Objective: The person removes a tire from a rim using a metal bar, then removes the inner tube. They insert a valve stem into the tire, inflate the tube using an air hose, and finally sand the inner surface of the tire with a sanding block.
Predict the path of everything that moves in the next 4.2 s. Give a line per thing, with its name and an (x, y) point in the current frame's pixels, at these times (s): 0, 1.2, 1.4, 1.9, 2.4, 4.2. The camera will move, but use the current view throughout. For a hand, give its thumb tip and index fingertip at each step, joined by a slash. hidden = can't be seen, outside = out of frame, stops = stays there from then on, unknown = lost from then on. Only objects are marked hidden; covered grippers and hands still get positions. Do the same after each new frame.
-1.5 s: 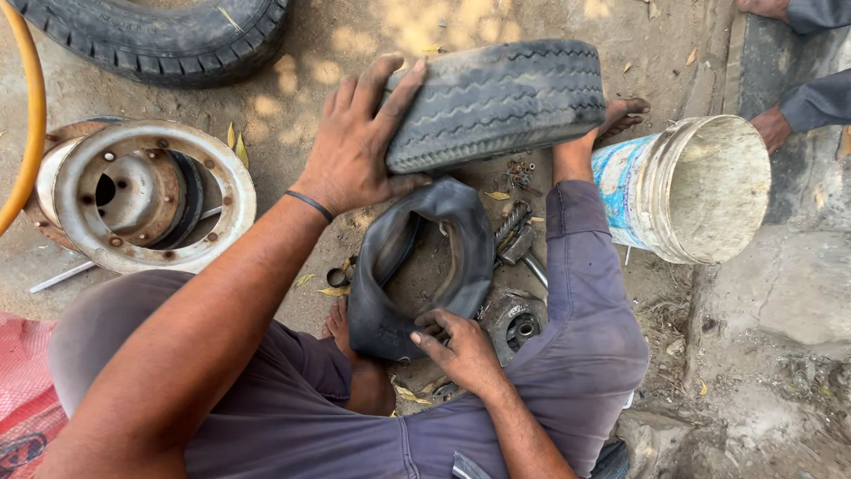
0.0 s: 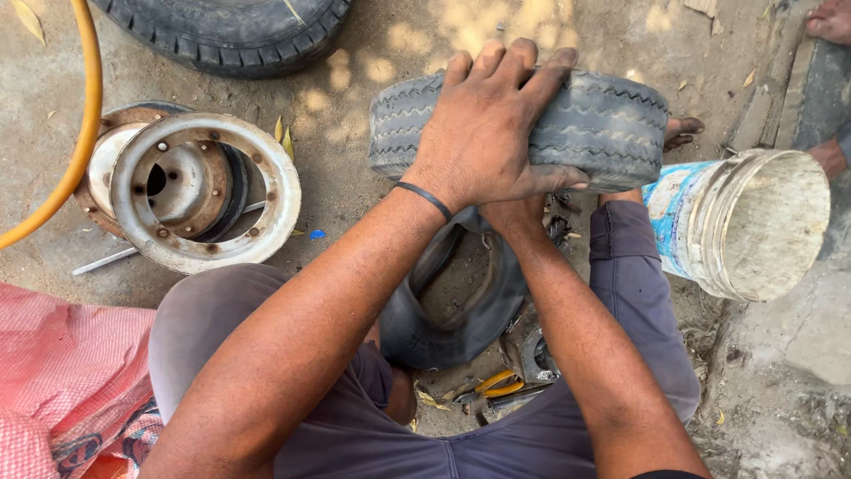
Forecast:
small grey treaded tire: (519, 130) (524, 130) (525, 134) (530, 127) hidden (545, 127)
crumpled black inner tube: hidden (495, 230) (498, 232) (478, 223) (435, 217) (458, 265)
right hand: (470, 172)/(496, 125) (479, 285)/(490, 274) (478, 304)/(494, 279) (511, 176)/(522, 188) (421, 265)/(444, 271) (465, 318)/(471, 317)

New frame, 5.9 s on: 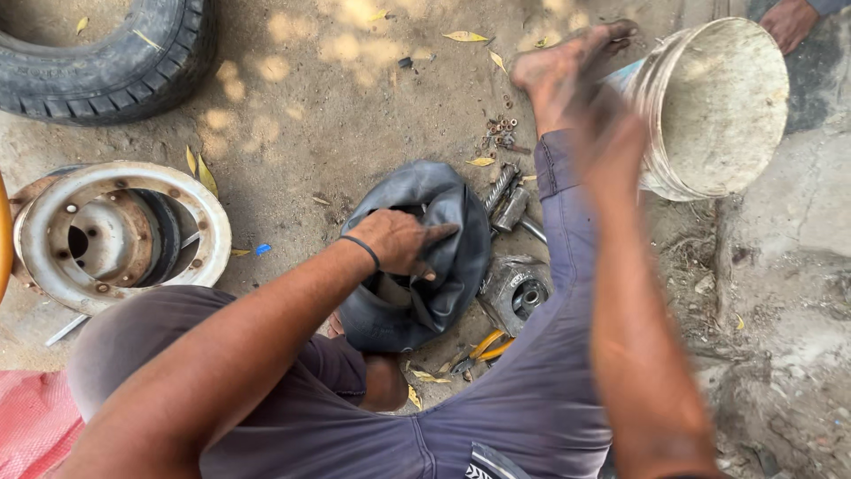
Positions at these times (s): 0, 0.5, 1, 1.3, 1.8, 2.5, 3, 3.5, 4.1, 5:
ring-shaped grey inner tube: (392, 319) (392, 319) (392, 319) (392, 319) (419, 275) (348, 215) (337, 205) (325, 208) (330, 210) (333, 217)
crumpled black inner tube: (425, 239) (425, 234) (37, 220) (76, 243) (73, 268) stops
left hand: (430, 279)/(457, 223) (438, 249)/(414, 225) (66, 292)/(48, 291) (122, 308)/(105, 305) (331, 192)/(301, 172) (304, 189)/(289, 159) (299, 190)/(274, 174) (307, 187)/(279, 173) (300, 190)/(275, 178) (306, 177)/(283, 179)
right hand: (572, 111)/(579, 100) (506, 192)/(510, 191) (495, 185)/(497, 184) (451, 213)/(458, 209) (381, 308)/(371, 283) (493, 164)/(504, 142) (502, 153)/(520, 129) (499, 149)/(502, 137) (505, 143)/(511, 135) (505, 148)/(512, 137)

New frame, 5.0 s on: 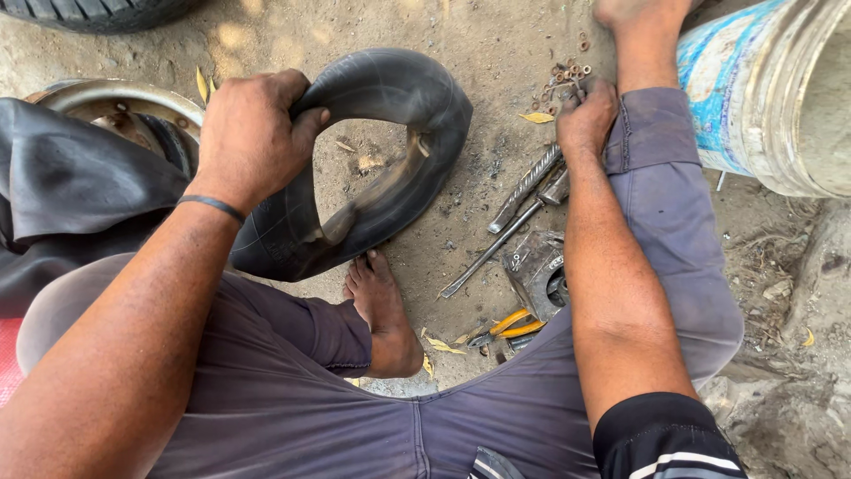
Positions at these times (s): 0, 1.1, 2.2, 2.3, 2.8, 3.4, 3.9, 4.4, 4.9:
ring-shaped grey inner tube: (352, 166) (423, 104) (381, 139) (373, 166) (428, 157) stops
small metal valve tool: (580, 92) (626, 38) (512, 190) (460, 201) (465, 181) stops
left hand: (324, 115)/(297, 113) (347, 237)/(342, 231) (390, 165)/(391, 144) (399, 182)/(399, 145) (434, 189)/(437, 151) (430, 191)/(437, 152) (424, 187)/(419, 172) (426, 192)/(424, 176) (426, 194)/(430, 174)
right hand: (568, 98)/(580, 85) (604, 42)/(603, 24) (486, 188)/(488, 177) (464, 194)/(464, 183) (447, 178)/(447, 174) (437, 186)/(436, 176) (459, 188)/(459, 172) (458, 190)/(456, 177) (452, 190)/(455, 169)

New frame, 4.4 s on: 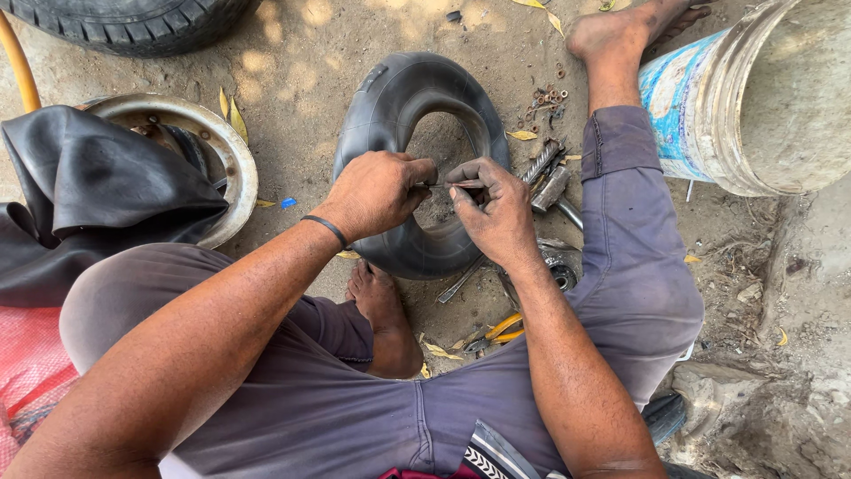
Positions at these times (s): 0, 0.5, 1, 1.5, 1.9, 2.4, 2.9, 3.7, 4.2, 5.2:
ring-shaped grey inner tube: (420, 165) (422, 166) (430, 174) (432, 175) (434, 173) (432, 169) (434, 174) (436, 176) (421, 175) (417, 174)
yellow air hose: (21, 67) (21, 67) (21, 67) (21, 67) (21, 67) (21, 67) (21, 67) (21, 67) (21, 67) outside
small metal valve tool: (463, 184) (458, 186) (466, 177) (468, 180) (470, 181) (447, 183) (457, 189) (457, 186) (472, 177) (511, 172)
left hand: (425, 197)/(424, 182) (425, 199)/(429, 181) (434, 189)/(443, 177) (434, 189)/(447, 171) (431, 188)/(444, 178) (424, 188)/(434, 173) (432, 196)/(435, 187) (436, 195)/(432, 186) (399, 158)/(413, 131) (61, 256)/outside
right hand: (454, 193)/(452, 181) (449, 193)/(451, 175) (450, 178)/(463, 178) (450, 183)/(460, 179) (454, 177)/(465, 177) (434, 189)/(445, 181) (439, 189)/(452, 190) (436, 188)/(451, 187) (450, 175)/(456, 171) (489, 175)/(494, 166)

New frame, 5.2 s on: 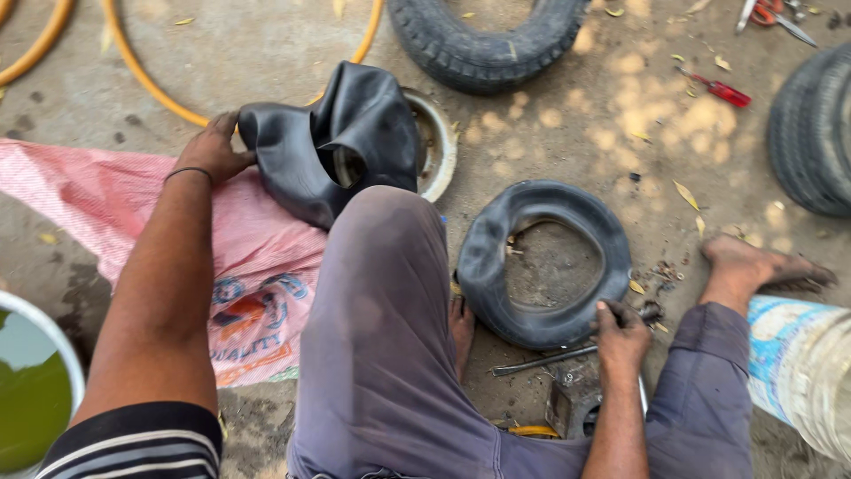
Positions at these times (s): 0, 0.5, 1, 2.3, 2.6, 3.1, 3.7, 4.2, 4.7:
ring-shaped grey inner tube: (544, 265) (544, 265) (544, 265) (544, 265) (544, 265) (544, 265) (544, 265) (544, 266) (596, 249)
yellow air hose: (153, 90) (224, 119) (376, 28) outside hidden outside (491, 367) (543, 446) (601, 427)
small metal valve tool: (614, 310) (563, 311) (611, 290) hidden hidden hidden hidden hidden hidden
left hand: (264, 153)/(239, 101) (266, 187)/(269, 139) (263, 74)/(265, 36) (524, 383)/(528, 362) (543, 293)/(553, 265) (366, 90)/(352, 74) (475, 224)/(477, 217) (508, 221)/(468, 215) (576, 158)/(560, 182)
right hand: (596, 301)/(600, 297) (561, 311)/(569, 311) (599, 284)/(612, 281) (629, 209)/(601, 208) outside/(769, 237) outside (824, 449)/(780, 422) (518, 294)/(537, 286) (564, 272)/(581, 263)

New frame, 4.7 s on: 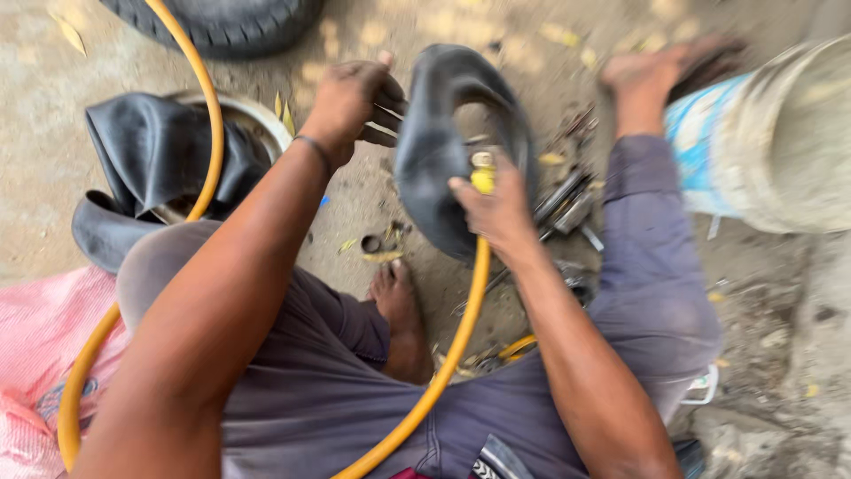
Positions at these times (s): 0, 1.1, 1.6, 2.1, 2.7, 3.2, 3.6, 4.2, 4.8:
ring-shaped grey inner tube: (463, 149) (463, 187) (472, 191) (488, 172) (485, 174) (479, 178) (471, 152) (496, 146) (495, 143)
yellow air hose: (449, 366) (439, 367) (447, 360) (447, 344) (437, 348) (440, 357) (441, 358) stops
left hand: (387, 64)/(394, 99) (469, 140)/(458, 171) (465, 130)/(461, 174) (460, 144)/(461, 173) (456, 152)/(456, 168) (458, 168)/(458, 175) (459, 164)/(463, 176) (449, 145)/(457, 160) (437, 131)/(445, 144)
right hand: (446, 189)/(458, 170) (439, 223)/(444, 221) (479, 201)/(476, 191) (489, 196)/(471, 196) (445, 219)/(456, 203) (433, 230)/(451, 203) (439, 226)/(453, 203) (465, 216)/(460, 218) (471, 210)/(464, 212)

